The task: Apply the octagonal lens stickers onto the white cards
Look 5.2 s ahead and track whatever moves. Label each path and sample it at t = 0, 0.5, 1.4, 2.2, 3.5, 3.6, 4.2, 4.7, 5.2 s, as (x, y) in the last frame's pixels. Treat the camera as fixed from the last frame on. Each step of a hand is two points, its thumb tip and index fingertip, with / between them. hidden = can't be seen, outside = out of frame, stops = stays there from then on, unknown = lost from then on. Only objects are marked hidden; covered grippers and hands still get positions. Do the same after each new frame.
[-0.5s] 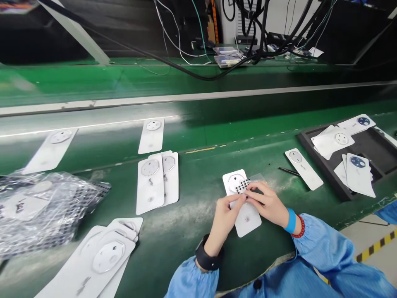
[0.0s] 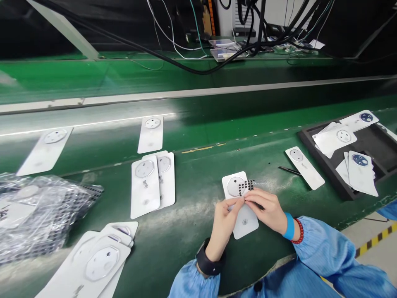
white card with octagonal lens area: (240, 205) (223, 209) (243, 227) (236, 209) (246, 221) (251, 225) (254, 227) (246, 231) (372, 173)
clear sheet of small black stickers: (247, 187) (255, 198) hidden (256, 193) (277, 192) stops
left hand: (245, 198)/(250, 199) (225, 199)/(208, 183) (245, 215)/(241, 207) (236, 202)/(240, 203) (242, 213)/(242, 200) (247, 214)/(250, 204) (249, 218)/(255, 213) (239, 207)/(239, 206) (243, 193)/(239, 185)
right hand: (248, 201)/(243, 202) (258, 192)/(255, 197) (259, 222)/(240, 214) (263, 202)/(255, 194) (260, 202)/(258, 207) (255, 206)/(251, 211) (257, 211)/(246, 214) (260, 221)/(259, 193) (369, 171)/(363, 174)

